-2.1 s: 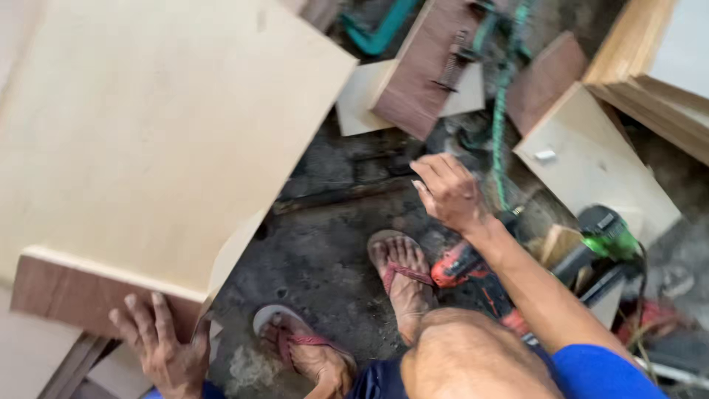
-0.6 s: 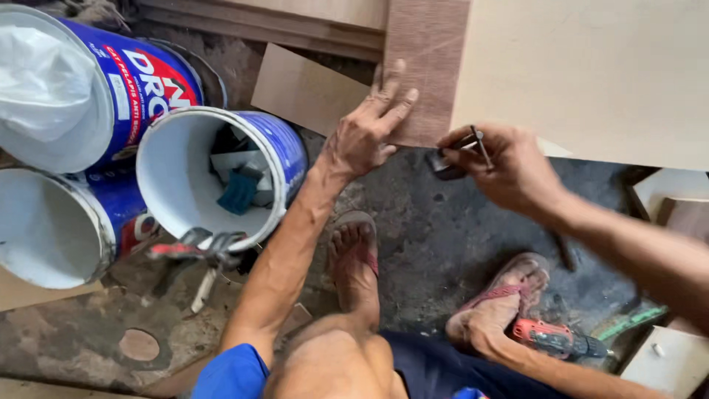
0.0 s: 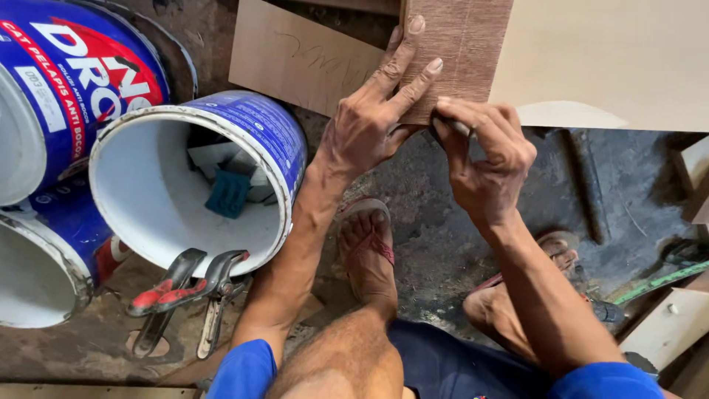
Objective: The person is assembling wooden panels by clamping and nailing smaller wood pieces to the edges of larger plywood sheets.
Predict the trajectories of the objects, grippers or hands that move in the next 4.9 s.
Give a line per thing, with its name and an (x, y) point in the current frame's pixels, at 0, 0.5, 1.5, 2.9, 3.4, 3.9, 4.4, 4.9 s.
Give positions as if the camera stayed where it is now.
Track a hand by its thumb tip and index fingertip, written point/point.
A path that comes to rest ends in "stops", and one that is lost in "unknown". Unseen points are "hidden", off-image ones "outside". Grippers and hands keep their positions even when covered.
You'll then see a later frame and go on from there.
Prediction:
small dark metal C-clamp: (452, 129) (456, 125) (451, 124) (447, 128) (440, 116) stops
reddish-brown plywood block: (456, 50) (453, 79) hidden (450, 86) (440, 106) (438, 108) (443, 38) outside
left hand: (429, 107)/(439, 61) (405, 104)/(429, 72) (448, 160)/(429, 82) (430, 149)/(430, 86) (398, 108)/(414, 88) (390, 115)/(414, 95) (383, 116)/(407, 86) (381, 108)/(398, 84)
right hand: (438, 116)/(440, 107) (437, 117)/(438, 100) (433, 111)/(440, 103) (476, 122)/(493, 95) (453, 119)/(472, 79) (460, 111)/(465, 81) (451, 108)/(470, 62) (450, 112)/(461, 69)

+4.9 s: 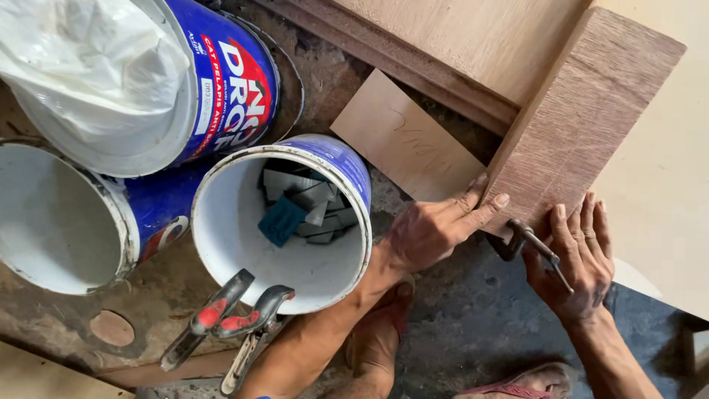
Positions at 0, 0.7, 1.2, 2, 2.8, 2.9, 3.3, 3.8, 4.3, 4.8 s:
reddish-brown plywood block: (582, 124) (576, 122) (579, 125) (535, 211) (521, 216) (525, 213) (539, 212) (579, 147) (585, 129) (582, 131)
left hand: (469, 208)/(500, 199) (469, 210)/(502, 201) (470, 206)/(499, 200) (467, 197)/(509, 202) (458, 204)/(497, 197) (456, 202)/(494, 198) (459, 199)/(507, 199) (469, 201)/(508, 200) (452, 194)/(507, 191) (462, 197)/(507, 195)

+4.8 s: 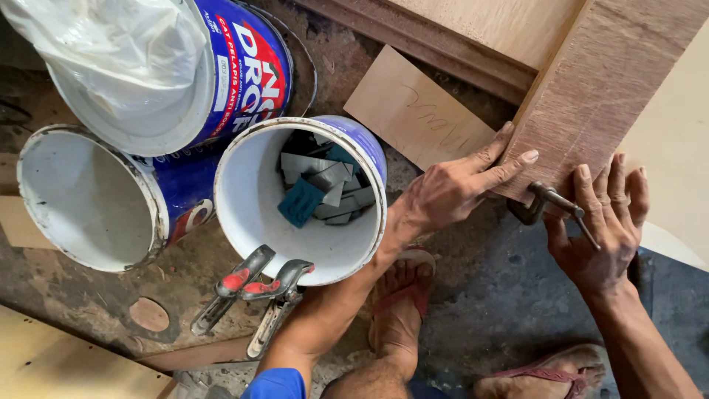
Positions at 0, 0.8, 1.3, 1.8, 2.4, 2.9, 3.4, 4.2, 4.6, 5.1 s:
small dark metal C-clamp: (537, 199) (537, 199) (537, 199) (537, 199) (537, 199) (531, 206) (539, 195) (523, 198) (508, 166) (489, 122)
reddish-brown plywood block: (604, 89) (583, 145) (578, 152) (574, 157) (586, 151) (594, 121) (608, 107) (613, 52) (615, 46) outside
left hand: (480, 169)/(527, 161) (485, 169)/(534, 162) (473, 168)/(533, 160) (501, 186)/(531, 160) (486, 175)/(531, 161) (538, 242)/(558, 189) (547, 223)/(557, 188) (516, 221)/(549, 180) (514, 218)/(550, 163) (491, 194)/(544, 160)
right hand: (554, 201)/(579, 170) (564, 210)/(592, 175) (559, 210)/(593, 173) (558, 205)/(595, 175) (557, 208)/(596, 175) (583, 217)/(567, 206) (510, 207)/(574, 220) (645, 221)/(568, 216) (554, 219)/(547, 205) (656, 205)/(692, 146)

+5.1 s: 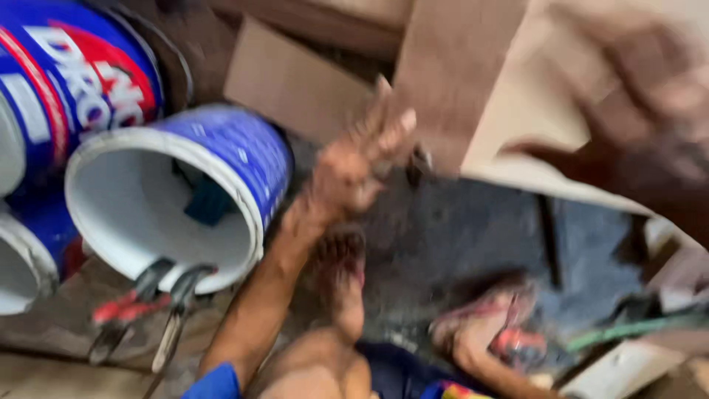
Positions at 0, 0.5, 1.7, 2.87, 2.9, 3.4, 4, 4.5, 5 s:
reddish-brown plywood block: (678, 266) hidden outside outside outside (676, 183) (708, 167) (689, 164) (697, 167)
left hand: (378, 162)/(411, 122) (389, 137)/(409, 123) (597, 314)/(691, 258) (605, 263)/(702, 226) (602, 259)/(706, 226) (592, 240)/(685, 231) (637, 264)/(685, 235) (637, 256)/(668, 228) (645, 253)/(685, 228)
right hand: (506, 158)/(527, 92) (443, 156)/(476, 124) (689, 308)/outside (640, 282)/outside (641, 281)/outside (663, 273)/outside (680, 283)/outside (690, 284)/outside (677, 270)/(708, 257)

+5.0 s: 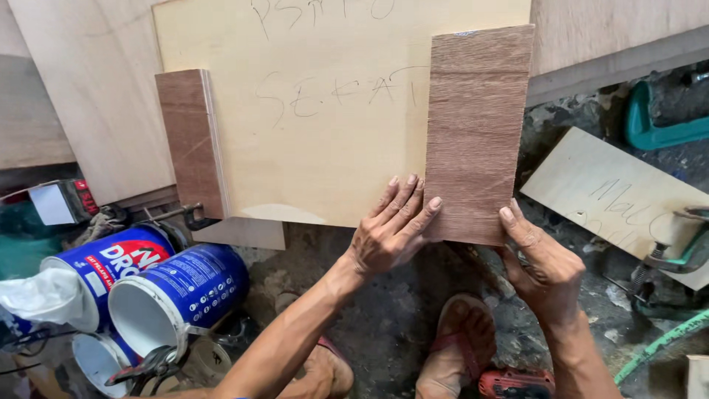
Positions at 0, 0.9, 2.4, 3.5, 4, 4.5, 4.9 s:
reddish-brown plywood block: (476, 135) (468, 111) (464, 117) (473, 114) (473, 111) (478, 106) (480, 145)
left hand: (437, 236)/(438, 202) (433, 211)/(432, 182) (428, 208)/(429, 181) (431, 212)/(434, 183) (446, 215)/(449, 181) (456, 211)/(453, 176) (456, 209)/(450, 174)
right hand: (506, 237)/(507, 214) (500, 211)/(506, 184) (506, 211)/(502, 182) (507, 213)/(504, 181) (517, 212)/(512, 183) (532, 208)/(525, 179) (532, 206)/(526, 178)

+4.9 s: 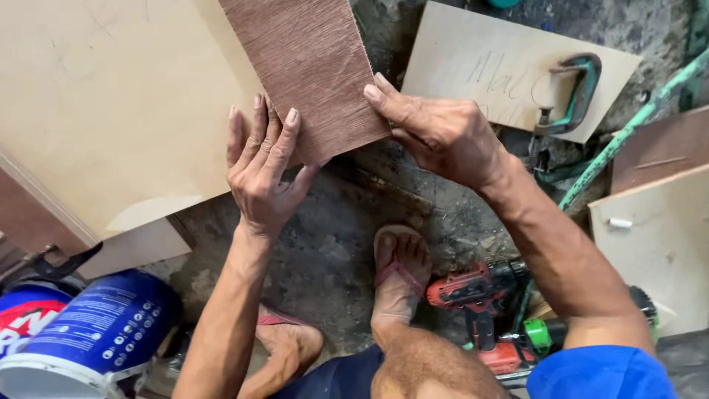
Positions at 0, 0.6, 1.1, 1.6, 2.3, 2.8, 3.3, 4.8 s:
reddish-brown plywood block: (308, 67) (312, 76) (297, 3) outside (311, 52) (328, 113) (302, 37) outside
right hand: (391, 122)/(371, 92) (390, 128)/(387, 92) (390, 129)/(392, 97) (400, 120)/(391, 98) (413, 148)/(390, 108) (392, 125)/(382, 118) (395, 138)/(389, 111) (407, 122)/(394, 99)

